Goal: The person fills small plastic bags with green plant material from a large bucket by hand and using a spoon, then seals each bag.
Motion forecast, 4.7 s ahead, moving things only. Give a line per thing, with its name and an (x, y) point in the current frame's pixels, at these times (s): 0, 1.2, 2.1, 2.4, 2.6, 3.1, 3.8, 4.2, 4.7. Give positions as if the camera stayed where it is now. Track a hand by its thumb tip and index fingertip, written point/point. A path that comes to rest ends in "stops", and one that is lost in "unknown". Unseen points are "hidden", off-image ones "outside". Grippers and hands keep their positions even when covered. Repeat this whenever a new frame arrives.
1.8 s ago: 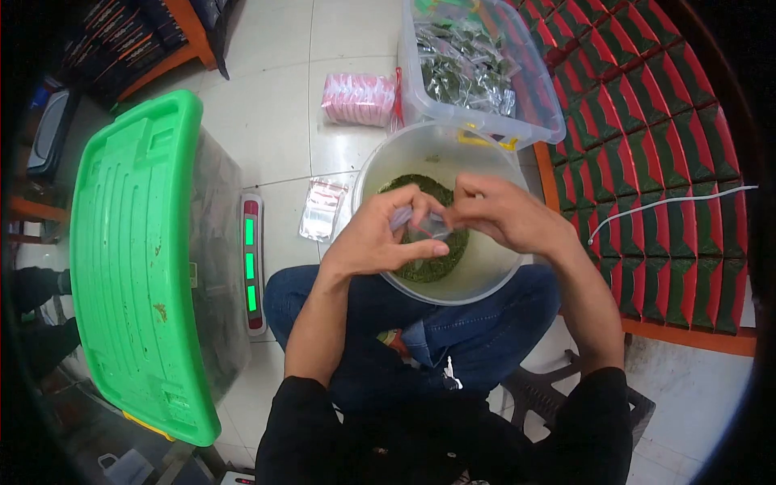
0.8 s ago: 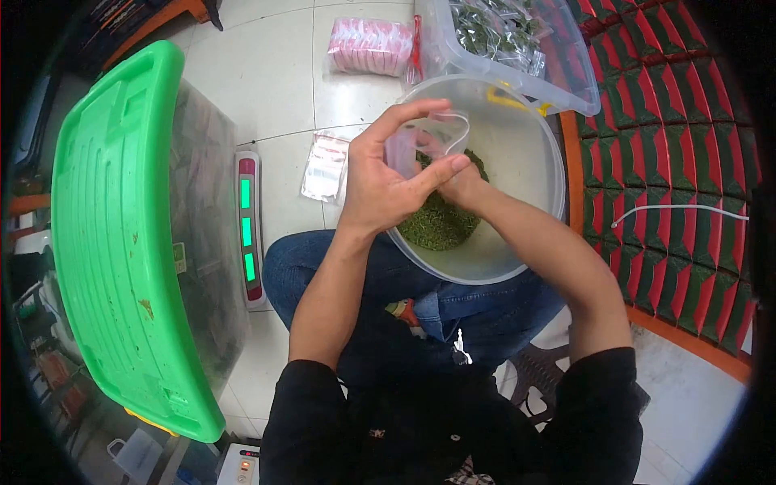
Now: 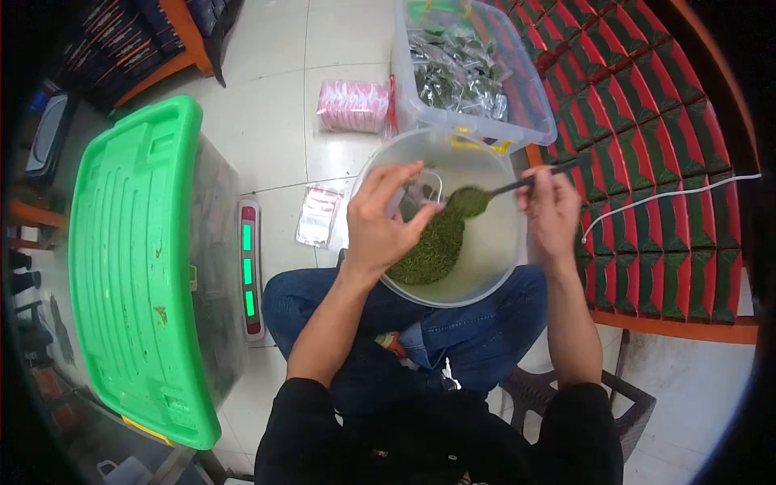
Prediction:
black long-handled spoon: (515, 186) (437, 242) (437, 242) (437, 242) (437, 242) (437, 242) (437, 242) (437, 242) hidden
small clear zip bag: (423, 192) (451, 216) hidden hidden hidden hidden hidden hidden hidden
small clear zip bag: hidden hidden hidden (453, 205) (456, 218) (441, 217) (442, 202) (413, 194) (408, 184)
bunch of empty zip bags: (398, 206) (397, 211) (430, 230) (424, 229) (413, 224) (413, 226) (395, 211) (384, 202) (376, 193)
left hand: (434, 205)/(418, 164) (431, 204)/(430, 204) (449, 235)/(444, 193) (459, 249)/(440, 183) (443, 220)/(445, 214) (450, 230)/(447, 235) (430, 212)/(425, 204) (427, 213)/(413, 167) (427, 209)/(403, 160)
right hand: (541, 170)/(523, 176) (469, 208)/(477, 181) (467, 166)/(467, 150) (465, 179)/(461, 172) (455, 196)/(458, 186) (455, 224)/(457, 238) (458, 198)/(465, 212) (415, 201)/(422, 202) (403, 220)/(399, 212)

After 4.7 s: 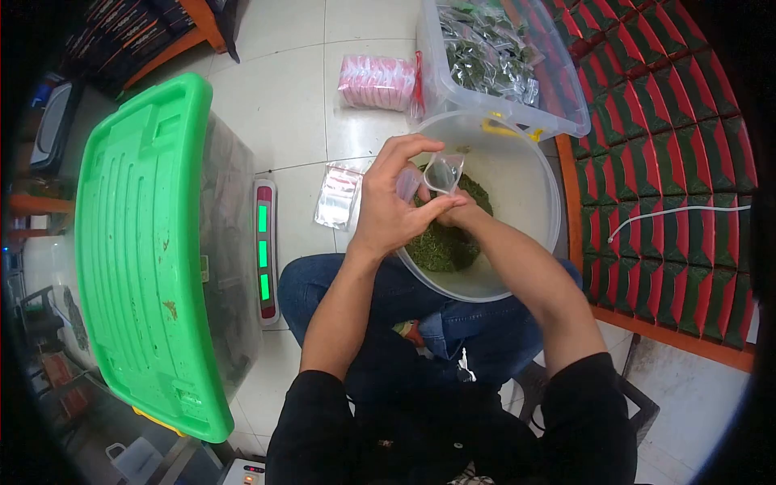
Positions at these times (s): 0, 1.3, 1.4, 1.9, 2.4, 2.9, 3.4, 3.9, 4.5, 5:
black long-handled spoon: hidden (554, 191) (518, 187) hidden hidden hidden hidden hidden hidden hidden
small clear zip bag: (443, 173) (456, 192) (458, 192) (476, 210) (474, 212) (481, 209) hidden hidden hidden hidden
small clear zip bag: hidden hidden hidden hidden hidden hidden hidden (493, 223) (484, 240) (477, 192)
bunch of empty zip bags: (407, 182) hidden hidden (425, 203) (426, 204) (436, 209) (449, 229) (445, 222) (441, 213) (437, 205)
left hand: (461, 202)/(438, 147) (469, 206)/(449, 163) (470, 203)/(445, 162) (458, 195)/(456, 188) (464, 194)/(463, 194) (476, 202)/(474, 201) (472, 234)/(468, 171) (479, 232)/(482, 215) (482, 242)/(472, 249) (459, 206)/(446, 196)
right hand: (427, 204)/(423, 195) (523, 192)/(530, 178) (520, 192)/(532, 171) (500, 209)/(503, 196) (488, 213)/(489, 203) (481, 208)/(480, 201) (464, 217)/(460, 193) (496, 208)/(500, 198) (488, 243)/(485, 261) (493, 192)/(498, 203)

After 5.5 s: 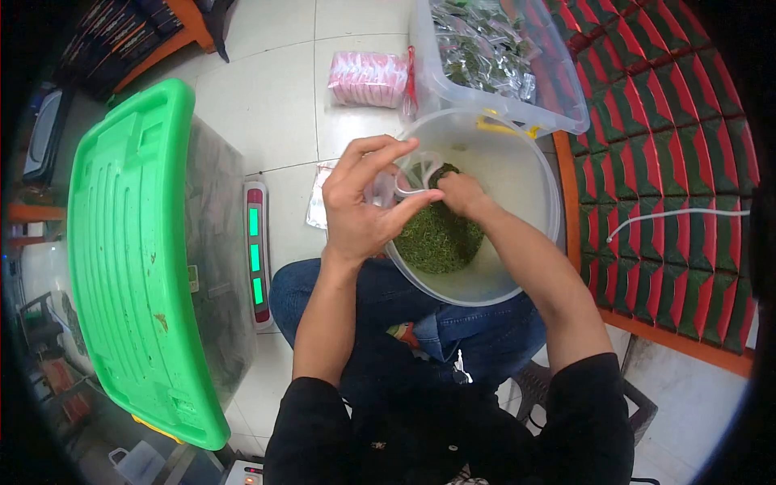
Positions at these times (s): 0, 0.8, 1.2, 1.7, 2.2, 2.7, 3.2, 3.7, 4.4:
black long-handled spoon: hidden (455, 190) (592, 173) (522, 160) (474, 223) stops
small clear zip bag: (418, 173) (446, 184) (459, 202) (447, 195) (476, 217) (489, 113) hidden hidden hidden
small clear zip bag: hidden hidden hidden hidden hidden hidden (481, 225) (462, 212) (462, 218)
bunch of empty zip bags: (381, 189) (407, 199) (410, 202) (413, 207) (417, 211) (443, 221) (433, 223) (435, 225) hidden
left hand: (437, 196)/(410, 139) (456, 208)/(440, 156) (469, 214)/(455, 167) (459, 203)/(434, 163) (455, 205)/(454, 202) (476, 236)/(457, 165) (478, 230)/(473, 197) (466, 233)/(465, 236) (472, 243)/(461, 227)
right hand: (445, 190)/(445, 191) (439, 221)/(439, 230) (570, 177)/(563, 175) (519, 188)/(526, 172) (501, 209)/(513, 183) (505, 179)/(524, 150) (493, 194)/(494, 184) (476, 223)/(485, 228) (477, 235)/(481, 236)

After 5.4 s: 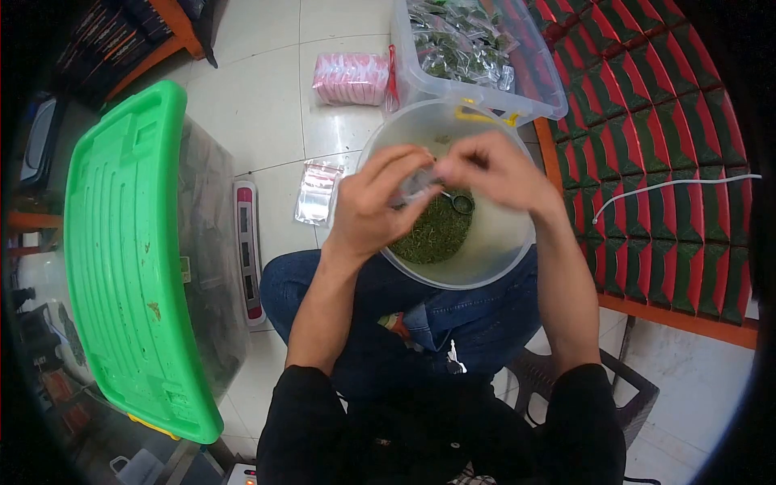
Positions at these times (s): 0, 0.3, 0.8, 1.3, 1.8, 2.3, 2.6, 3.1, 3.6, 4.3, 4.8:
black long-handled spoon: (451, 198) (463, 193) (483, 186) (501, 180) (537, 158) (448, 212) stops
small clear zip bag: (420, 183) (406, 164) (420, 170) (423, 166) (438, 176) (447, 192) (454, 199) hidden hidden hidden hidden
bunch of empty zip bags: hidden (377, 180) (386, 180) (394, 180) (395, 184) (396, 188) (400, 192) (425, 209) (419, 204) hidden hidden
left hand: (434, 194)/(427, 156) (424, 178)/(405, 130) (432, 187)/(426, 138) (432, 180)/(410, 141) (449, 193)/(428, 149) (436, 188)/(423, 170) (435, 181)/(435, 179) (460, 235)/(423, 138) (446, 216)/(452, 195) (440, 202)/(440, 201) (443, 211)/(435, 225)
right hand: (440, 177)/(455, 184) (436, 177)/(436, 181) (411, 226)/(413, 225) (494, 179)/(483, 185) (502, 159)/(506, 147) (467, 187)/(462, 172) (472, 184)/(481, 145) (449, 178)/(444, 154) (458, 188)/(453, 182) (492, 151)/(504, 154) (448, 207)/(456, 211)

